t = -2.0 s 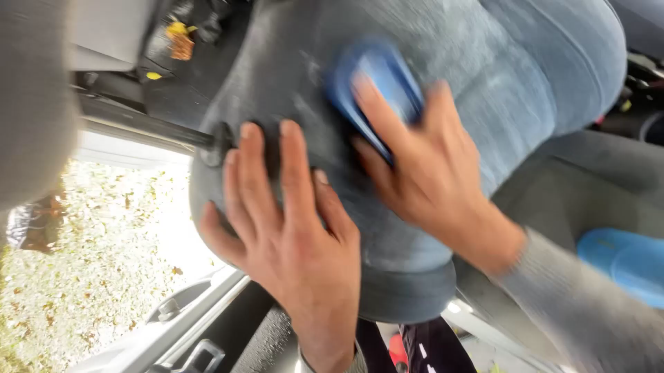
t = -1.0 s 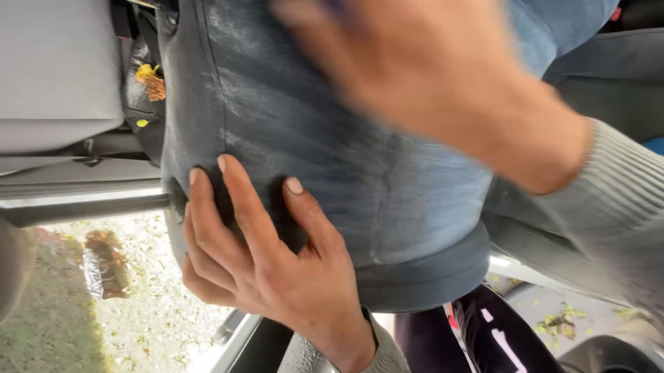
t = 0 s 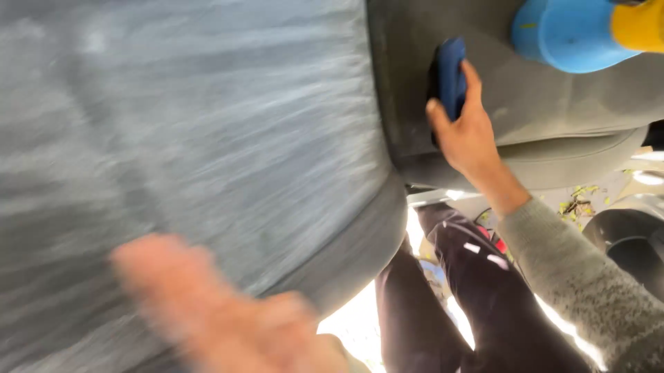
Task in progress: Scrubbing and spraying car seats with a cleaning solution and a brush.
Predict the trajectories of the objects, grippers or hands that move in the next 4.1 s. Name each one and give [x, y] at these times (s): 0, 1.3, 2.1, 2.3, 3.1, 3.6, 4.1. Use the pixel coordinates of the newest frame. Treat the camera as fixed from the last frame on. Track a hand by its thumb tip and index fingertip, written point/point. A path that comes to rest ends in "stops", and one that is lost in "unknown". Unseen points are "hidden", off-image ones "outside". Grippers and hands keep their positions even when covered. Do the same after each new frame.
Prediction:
blue scrub brush: [448, 88] hidden [341, 138] stops
blue and yellow pump sprayer: [591, 33] [591, 33] [591, 33] [591, 33] [591, 33] [591, 33] [451, 47]
grey fabric car seat: [290, 135] [431, 52] [415, 65] [424, 48] [373, 93] [326, 138] [326, 138]
right hand: [433, 104]/[464, 61] outside outside outside outside outside [508, 13]/outside

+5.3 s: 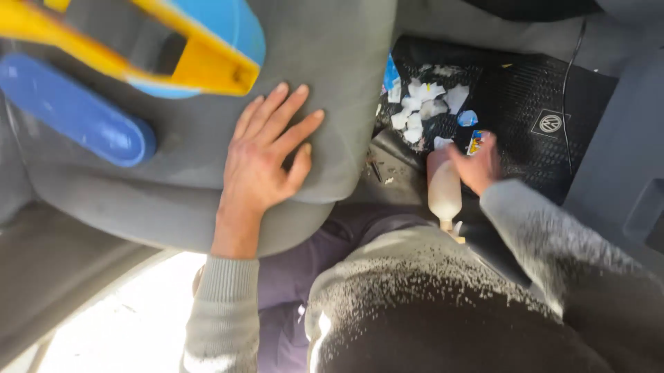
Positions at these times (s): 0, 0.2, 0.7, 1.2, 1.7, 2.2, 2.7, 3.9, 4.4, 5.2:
blue and yellow pump sprayer: [156, 41] [156, 41] [156, 41] [156, 41] [268, 70] [234, 100] [251, 85] [223, 107] [233, 117] [228, 126]
small translucent trigger spray bottle: [444, 192] [444, 192] [460, 141] stops
left hand: [307, 152]/[322, 122] [313, 150]/[329, 122] [312, 143]/[322, 113] [285, 160]/[296, 138] unknown
right hand: [448, 152]/[483, 139] [435, 199]/[476, 184] [451, 178]/[470, 159] [436, 89]/[455, 64] [233, 98]/[250, 29] [209, 132]/[219, 84] [207, 142]/[223, 84] [207, 131]/[222, 94] [212, 141]/[220, 113] [216, 149]/[225, 110]

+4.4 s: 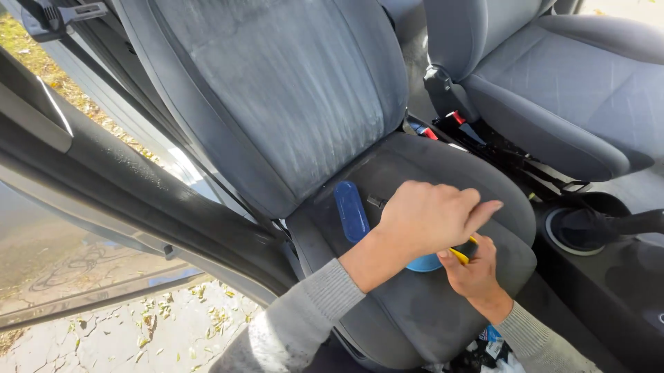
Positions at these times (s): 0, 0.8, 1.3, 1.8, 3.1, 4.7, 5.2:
blue and yellow pump sprayer: [434, 254] [431, 255] [422, 252] [422, 258] [447, 258] [417, 240] [378, 273]
left hand: [500, 199]/[459, 209] [502, 176]/[473, 191] [493, 172]/[458, 188] [471, 189]/[445, 205] [494, 194]/[466, 204] [434, 227]/[428, 234] [365, 236]/[349, 212]
right hand: [439, 250]/[443, 246] [440, 254]/[445, 247] [433, 259]/[444, 251] [426, 262]/[435, 256] [439, 264]/[447, 242] [439, 266]/[448, 246] unknown

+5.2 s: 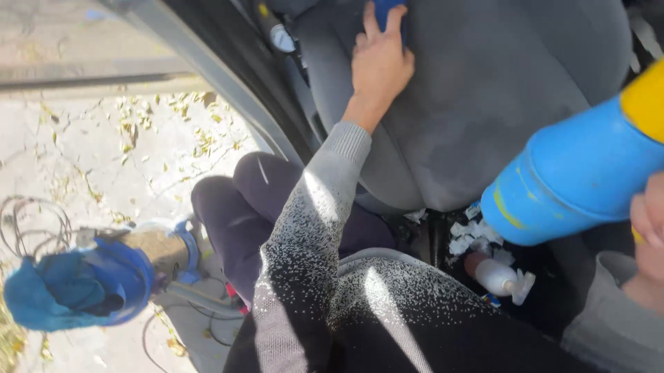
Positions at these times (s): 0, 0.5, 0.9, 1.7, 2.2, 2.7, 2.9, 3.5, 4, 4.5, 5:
blue scrub brush: [388, 12] [394, 78] [368, 66] stops
blue and yellow pump sprayer: [414, 95] [316, 136] [213, 178] [113, 162] [98, 297] [257, 267] [278, 260] [281, 236] [233, 190] [220, 137] [220, 118]
left hand: [403, 51]/[393, 7] [376, 131]/[370, 105] [212, 271]/[200, 224] [72, 224]/[72, 191] outside/[75, 324] [247, 318]/[263, 303] [287, 298]/[290, 289] [292, 259]/[291, 262] [240, 208]/[248, 210] [230, 145]/[239, 155] [248, 105]/[259, 111]

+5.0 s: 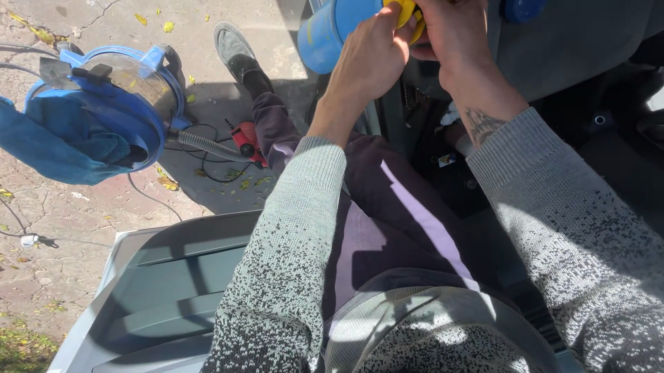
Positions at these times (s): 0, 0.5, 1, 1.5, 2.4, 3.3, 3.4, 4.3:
blue scrub brush: [524, 9] [524, 9] [524, 9] [524, 9] [524, 9] [500, 33] [490, 37] [429, 77]
blue and yellow pump sprayer: [358, 21] outside [400, 56] [392, 135] [314, 90] [368, 116] [376, 121] [363, 62]
left hand: [406, 23]/[403, 22] outside [404, 88]/[399, 86] [404, 162]/[401, 155] [382, 136]/[367, 125] [379, 165]/[392, 152] [380, 171]/[395, 158] [428, 84]/[428, 77]
right hand: outside/[414, 1] outside [408, 53]/[415, 52] [414, 137]/[421, 128] [497, 39]/[533, 18] [485, 60]/[507, 35] [481, 67]/[502, 43] [449, 99]/[431, 100]

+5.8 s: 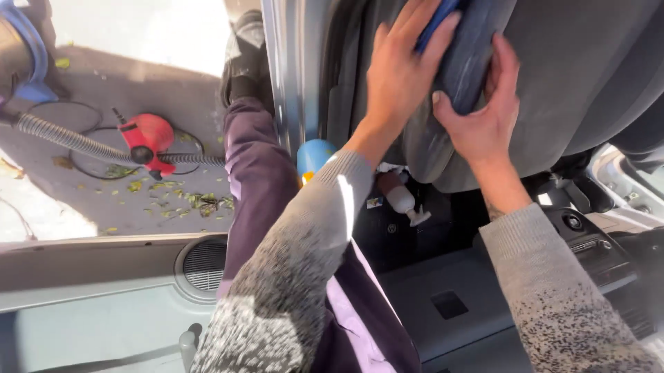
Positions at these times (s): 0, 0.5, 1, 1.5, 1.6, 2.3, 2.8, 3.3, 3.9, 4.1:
blue scrub brush: [440, 23] [434, 33] [474, 25] [504, 17] [476, 45] [483, 41] [462, 42] [418, 131] [421, 65] [395, 121]
left hand: [453, 35]/[445, 10] [448, 42]/[443, 14] [481, 36]/[478, 16] [528, 29]/[527, 2] [489, 76]/[490, 48] [479, 60]/[481, 29] [465, 91]/[475, 62] [443, 143]/[430, 112] [429, 91]/[417, 69] [412, 124]/[401, 101]
right hand: [437, 103]/[496, 50] [457, 100]/[499, 49] [521, 74]/[500, 42] [527, 78]/[498, 52] [523, 77]/[496, 51] [530, 83]/[520, 43] [522, 72]/[508, 35] [509, 73]/[502, 39] [505, 75]/[500, 44] [509, 71]/[502, 45]

